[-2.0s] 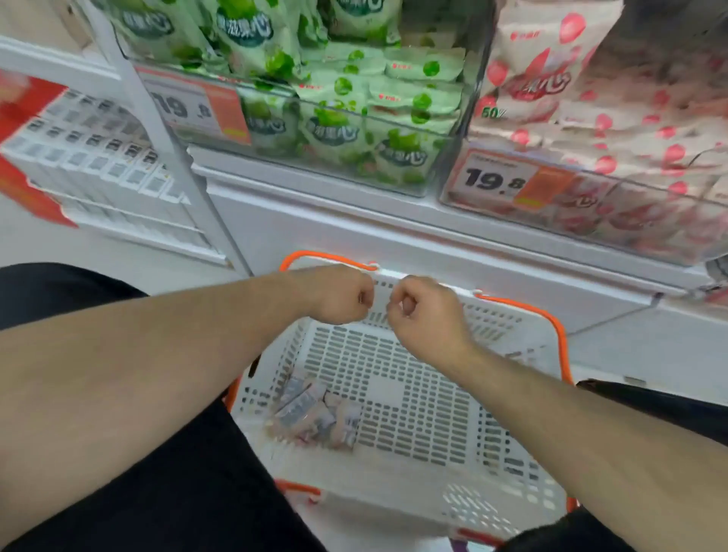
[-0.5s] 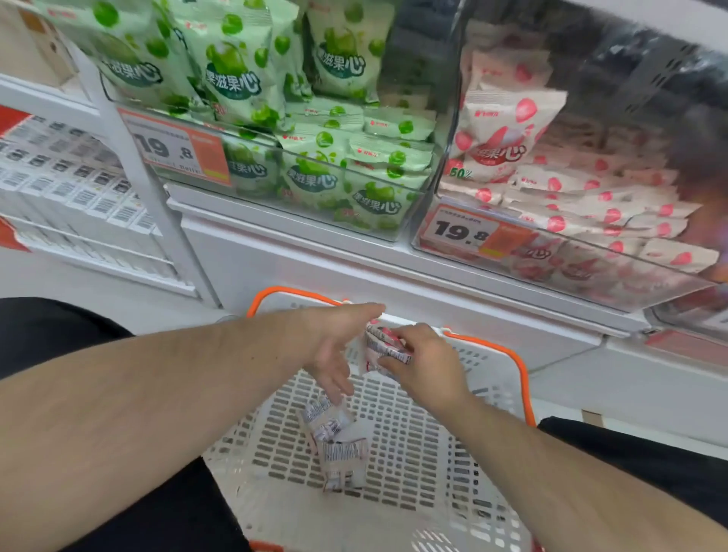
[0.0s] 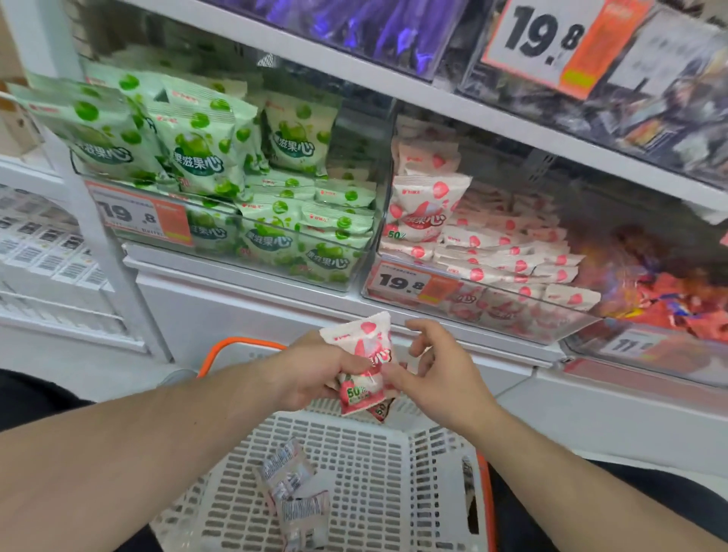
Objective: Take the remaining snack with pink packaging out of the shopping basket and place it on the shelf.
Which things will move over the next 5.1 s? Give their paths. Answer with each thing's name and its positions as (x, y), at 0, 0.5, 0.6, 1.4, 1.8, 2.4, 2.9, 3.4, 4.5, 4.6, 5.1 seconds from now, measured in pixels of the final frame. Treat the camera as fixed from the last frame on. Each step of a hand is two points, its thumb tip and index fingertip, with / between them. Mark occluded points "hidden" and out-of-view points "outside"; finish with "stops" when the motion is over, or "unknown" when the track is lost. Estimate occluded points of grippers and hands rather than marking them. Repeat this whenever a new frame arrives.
pink snack packet: (362, 360) (398, 328) (411, 305) (414, 228) (421, 220) stops
pink snack packet: (381, 404) (382, 374) (383, 368) (385, 307) (383, 308) (367, 322) (297, 391) (271, 388) (335, 381) (345, 388) (342, 387)
pink snack packet: (286, 470) (286, 470) (286, 470) (286, 470) (286, 470) (286, 470) (286, 470) (286, 470) (356, 405) (370, 402) (372, 317)
pink snack packet: (305, 520) (305, 520) (305, 520) (305, 520) (305, 520) (305, 520) (305, 520) (304, 519) (351, 434) (363, 438) (417, 379)
left hand: (371, 372)/(375, 352) (399, 339)/(405, 314) (401, 322)/(400, 297) (368, 311)/(370, 289) (370, 311)/(372, 290) (373, 312)/(375, 293) (309, 383)/(304, 383) (285, 385)/(268, 376) (322, 414)/(359, 364) (354, 426)/(378, 377) (381, 333)/(377, 332)
right hand: (381, 364)/(397, 329) (407, 322)/(404, 310) (417, 302)/(418, 283) (415, 232)/(426, 221) (425, 239)/(438, 228) (377, 313)/(381, 299) (304, 393)/(298, 394) (308, 521)/(310, 516) (376, 410)/(382, 405) (382, 403)/(374, 398) (431, 334)/(446, 347)

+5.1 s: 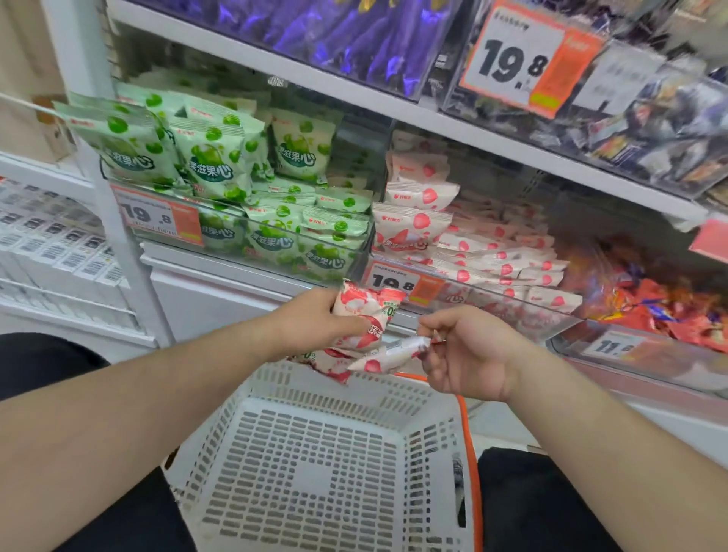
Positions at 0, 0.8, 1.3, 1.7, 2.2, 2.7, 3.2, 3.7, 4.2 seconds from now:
pink snack packet: (328, 363) (305, 391) (342, 312) (326, 320) (329, 351) (343, 353) (356, 324) (353, 330) (409, 354)
pink snack packet: (364, 313) (369, 367) (398, 294) (349, 276) (356, 293) (356, 309) (341, 264) (346, 267) hidden
pink snack packet: (390, 355) (344, 411) (386, 357) (370, 351) (382, 316) (407, 320) (391, 271) (384, 265) (448, 306)
left hand: (371, 327)/(368, 327) (369, 394)/(356, 379) (339, 253)/(370, 285) (351, 282)/(355, 268) (363, 325)/(388, 306) (363, 313)/(383, 299) (366, 280)/(375, 256) (382, 292)/(377, 268) (423, 319)/(429, 286)
right hand: (417, 329)/(428, 339) (363, 391)/(405, 369) (415, 304)/(413, 332) (398, 286)/(398, 327) (406, 284)/(396, 290) (405, 279)/(407, 282) (405, 296)/(393, 276) (388, 302)/(386, 291) (420, 294)/(415, 286)

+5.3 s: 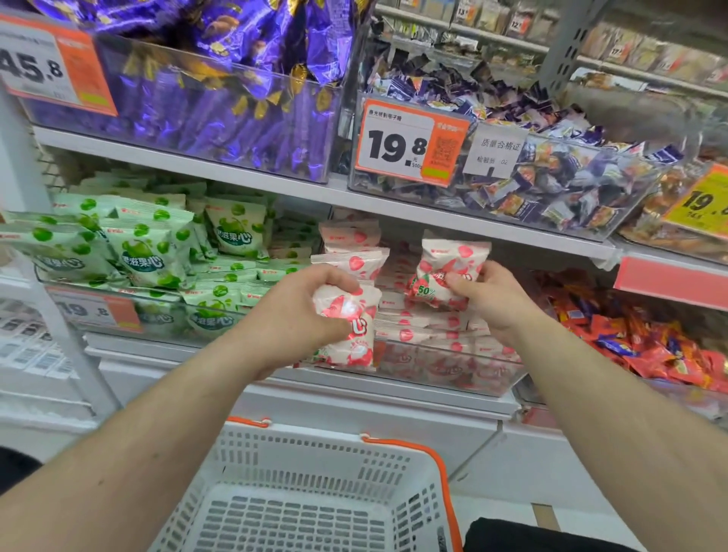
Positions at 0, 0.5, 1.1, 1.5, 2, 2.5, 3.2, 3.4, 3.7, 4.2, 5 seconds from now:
pink snack packet: (362, 289) (362, 289) (362, 289) (362, 289) (362, 289) (362, 289) (362, 289) (362, 289) (336, 295) (335, 290) (344, 300)
pink snack packet: (347, 326) (354, 336) (360, 343) (381, 344) (432, 268) (403, 284) (394, 281) (401, 275) (414, 263) (414, 263) (398, 280)
pink snack packet: (447, 273) (408, 262) (404, 265) (408, 245) stops
left hand: (351, 323)/(359, 292) (351, 332)/(366, 305) (357, 342)/(376, 316) (372, 345)/(399, 309) (367, 351)/(384, 328) (361, 347)/(374, 329) (323, 261)/(318, 242) (321, 260)/(313, 254) (333, 233)/(332, 235) (324, 230)/(324, 231) (373, 264)/(367, 255)
right hand: (445, 281)/(448, 269) (405, 267)/(411, 260) (395, 276)/(407, 266) (406, 314)/(408, 332) (434, 279)/(434, 272) (400, 292)/(414, 289) (395, 264)/(397, 232) (350, 282)/(350, 240) (349, 298)/(348, 263) (347, 291)/(347, 259) (410, 281)/(413, 263)

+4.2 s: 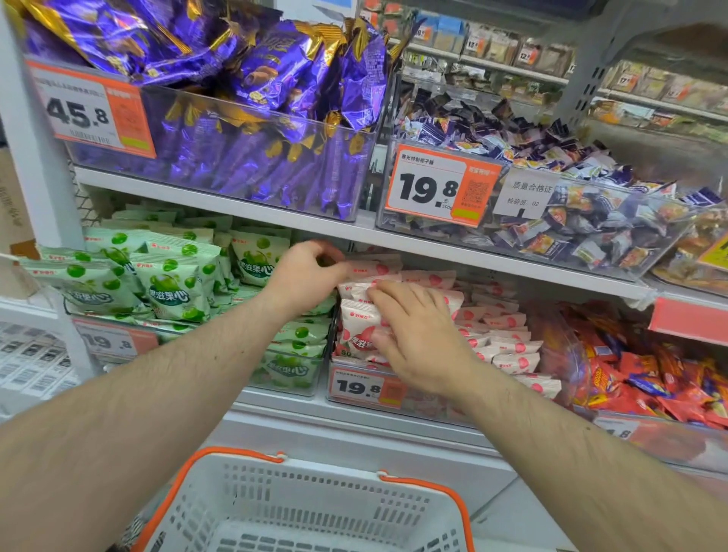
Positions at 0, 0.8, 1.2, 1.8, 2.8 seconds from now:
pink snack packet: (359, 327) (368, 336) (368, 333) (371, 335) (339, 336)
pink snack packet: (448, 302) (423, 316) (434, 314) stops
left hand: (348, 265)/(348, 265) (398, 300)/(391, 290) (369, 296)/(360, 298) (377, 285)/(379, 280) (522, 406)/(493, 320)
right hand: (373, 329)/(371, 294) (435, 317)/(437, 298) (374, 344)/(380, 331) (376, 347)/(390, 342) (478, 289)/(477, 286)

